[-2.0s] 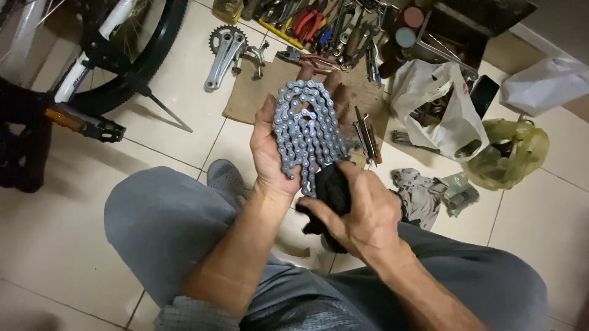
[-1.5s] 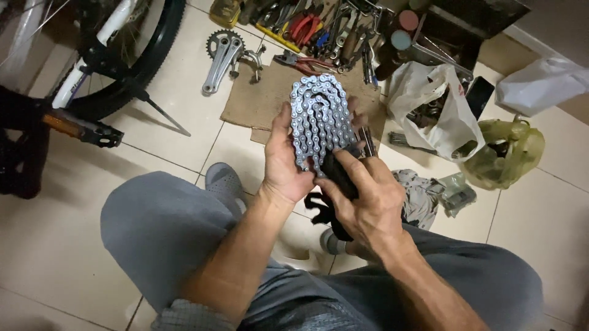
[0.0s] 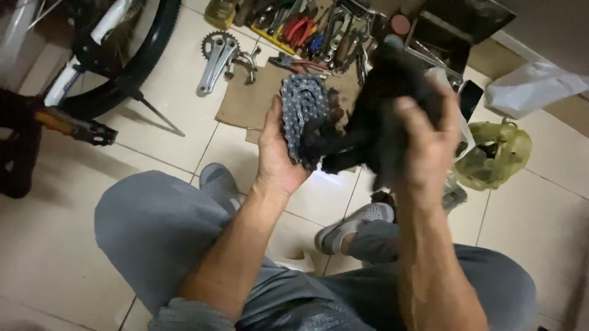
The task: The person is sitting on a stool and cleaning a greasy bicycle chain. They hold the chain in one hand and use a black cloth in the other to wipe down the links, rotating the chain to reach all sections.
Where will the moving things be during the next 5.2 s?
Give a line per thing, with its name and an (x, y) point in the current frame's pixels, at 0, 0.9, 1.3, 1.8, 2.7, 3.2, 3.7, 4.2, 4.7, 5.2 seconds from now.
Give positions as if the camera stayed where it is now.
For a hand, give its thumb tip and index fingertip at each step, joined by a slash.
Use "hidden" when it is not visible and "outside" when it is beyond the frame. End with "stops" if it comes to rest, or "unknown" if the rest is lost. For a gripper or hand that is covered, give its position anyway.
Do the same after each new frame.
bicycle chain: (300, 112) (326, 135) (323, 135) (316, 131) (306, 125) (306, 123) (308, 125) (311, 148) (307, 153) (316, 134)
black cloth: (382, 115) (347, 188) (360, 185) (378, 194) (436, 174) (504, 171) (386, 150) (337, 126) (331, 131) (372, 103)
left hand: (281, 94)/(312, 91) (301, 111)/(321, 104) (297, 115)/(317, 104) (288, 108)/(309, 98) (270, 100)/(314, 90) (268, 99)/(311, 91) (274, 101)/(319, 90) (301, 107)/(332, 112) (307, 109)/(337, 111) (298, 107)/(327, 101)
right hand: (389, 104)/(412, 79) (343, 163)/(354, 129) (344, 173)/(369, 136) (373, 183)/(386, 148) (470, 152)/(473, 134) (572, 163)/(541, 100) (404, 140)/(421, 106) (333, 128)/(348, 93) (324, 143)/(337, 118) (371, 96)/(391, 66)

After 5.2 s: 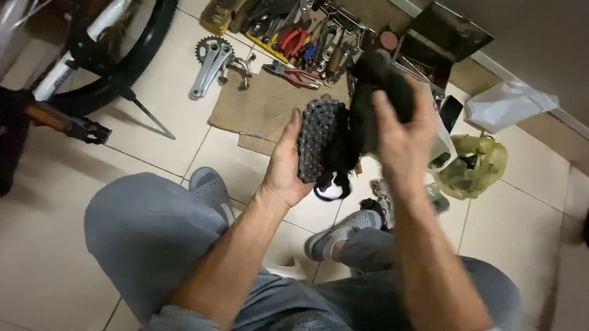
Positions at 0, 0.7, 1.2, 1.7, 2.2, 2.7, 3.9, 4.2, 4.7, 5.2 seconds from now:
bicycle chain: (318, 138) (305, 153) (302, 73) (283, 84) (282, 95) (277, 102) (266, 109) (262, 111) (265, 96) (289, 87)
black cloth: (370, 110) (386, 202) (367, 190) stops
left hand: (302, 111)/(329, 107) (311, 136)/(310, 127) (305, 57)/(306, 56) (284, 77)/(280, 76) (267, 92)/(264, 89) (251, 69)/(256, 77) (252, 85)/(245, 91) (251, 86)/(244, 94) (206, 76)/(235, 89) (217, 85)/(248, 94)
right hand: (370, 103)/(391, 76) (400, 201)/(409, 183) (317, 99)/(307, 77) (287, 104)/(289, 88) (301, 101)/(301, 92) (298, 110)/(296, 104) (282, 119)/(280, 119) (281, 119)/(279, 119) (287, 106)/(283, 105) (305, 98)/(302, 100)

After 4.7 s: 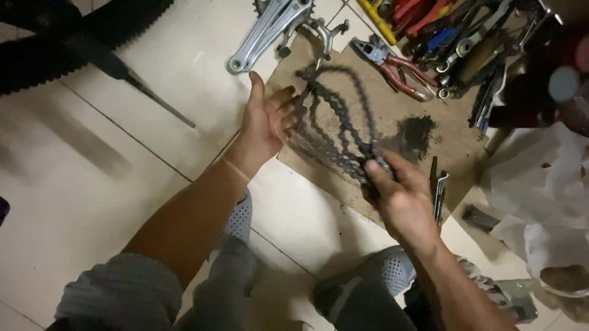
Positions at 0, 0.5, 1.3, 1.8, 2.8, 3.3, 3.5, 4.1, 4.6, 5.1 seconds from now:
bicycle chain: (341, 131) (390, 132) (349, 159) (366, 161) (375, 152) (366, 183) (347, 200) (352, 206) (433, 163) (397, 160)
left hand: (251, 67)/(295, 85) (267, 80)/(312, 96) (358, 134)/(363, 133) (378, 136)/(388, 128) (339, 82)/(384, 113) (383, 170)/(377, 172) (380, 182)/(377, 181) (355, 219)/(351, 211) (317, 94)/(365, 135) (330, 89)/(391, 126)
right hand: (372, 164)/(365, 156) (412, 166)/(403, 161) (337, 223)/(374, 176) (351, 192)/(367, 176) (361, 194)/(373, 187) (344, 223)/(363, 187) (362, 221)/(380, 183) (367, 227)/(370, 201) (409, 193)/(430, 169) (372, 194)/(389, 174)

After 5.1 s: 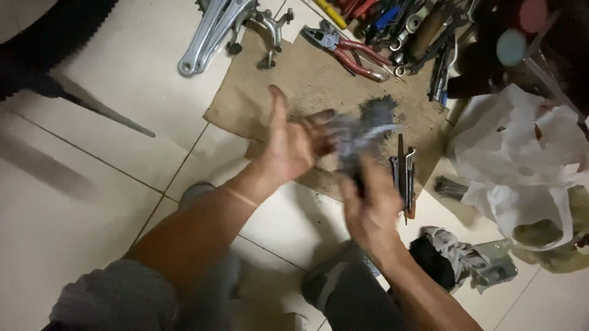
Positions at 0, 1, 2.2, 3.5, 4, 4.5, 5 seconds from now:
bicycle chain: (354, 145) (335, 163) (302, 163) (254, 114) (249, 121) (236, 116) (237, 114)
black cloth: (431, 264) (431, 264) (431, 264) (432, 293) (345, 243) (280, 156) (308, 115)
left hand: (272, 84)/(344, 113) (296, 80)/(364, 116) (308, 123)/(315, 134) (262, 91)/(259, 84) (261, 111)/(254, 94) (250, 106)/(233, 91) (249, 105)/(235, 93)
right hand: (336, 182)/(348, 160) (339, 176)/(337, 165) (297, 231)/(309, 179) (445, 322)/(448, 316) (356, 253)/(346, 234) (274, 180)/(264, 156) (294, 129)/(295, 103)

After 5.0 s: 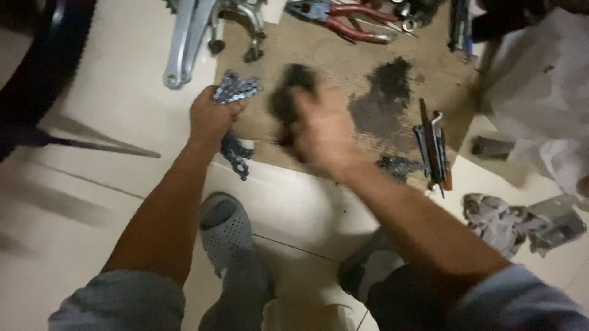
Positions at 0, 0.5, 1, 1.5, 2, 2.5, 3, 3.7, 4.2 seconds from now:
black cloth: (296, 106) (395, 101) (363, 138) (335, 146) (363, 122) (360, 133) (352, 117) (412, 129) (442, 110)
left hand: (244, 101)/(228, 91) (242, 102)/(230, 94) (306, 93)/(327, 104) (301, 78)/(359, 78) (345, 128)/(386, 124) (359, 108)/(375, 111) (332, 116)/(317, 87) (364, 105)/(387, 91) (439, 198)/(426, 141)
right hand: (294, 118)/(289, 89) (425, 95)/(423, 69) (348, 187)/(361, 145) (339, 158)/(331, 128) (365, 125)/(363, 96) (355, 134)/(361, 90) (353, 184)/(361, 125) (401, 143)/(403, 112) (406, 128)/(426, 79)

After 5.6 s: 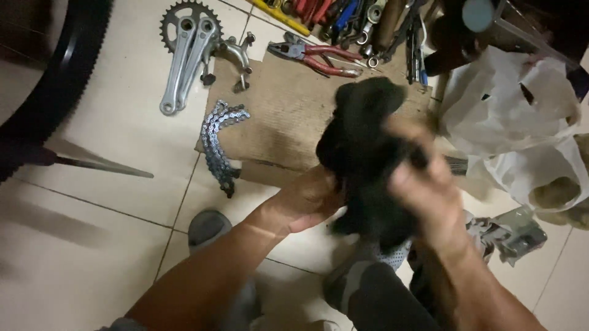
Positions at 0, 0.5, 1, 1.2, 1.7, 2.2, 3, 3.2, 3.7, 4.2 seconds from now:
black cloth: (368, 161) (402, 166) (354, 211) (375, 195) (360, 184) (362, 175) (371, 154) (363, 172) (378, 169) (381, 164)
left hand: (351, 197)/(360, 190) (331, 184)/(321, 133) (367, 201)/(340, 132) (352, 186)/(305, 106) (348, 185)/(295, 112) (346, 180)/(321, 113) (338, 214)/(375, 182) (329, 210)/(365, 180) (372, 213)/(370, 161) (380, 233)/(350, 143)
right hand: (382, 176)/(374, 133) (435, 141)/(408, 168) (349, 176)/(354, 168) (381, 176)/(364, 176) (369, 161)/(359, 141) (375, 153)/(366, 140) (368, 150)/(363, 103) (350, 145)/(346, 132) (383, 144)/(372, 118) (393, 144)/(390, 113)

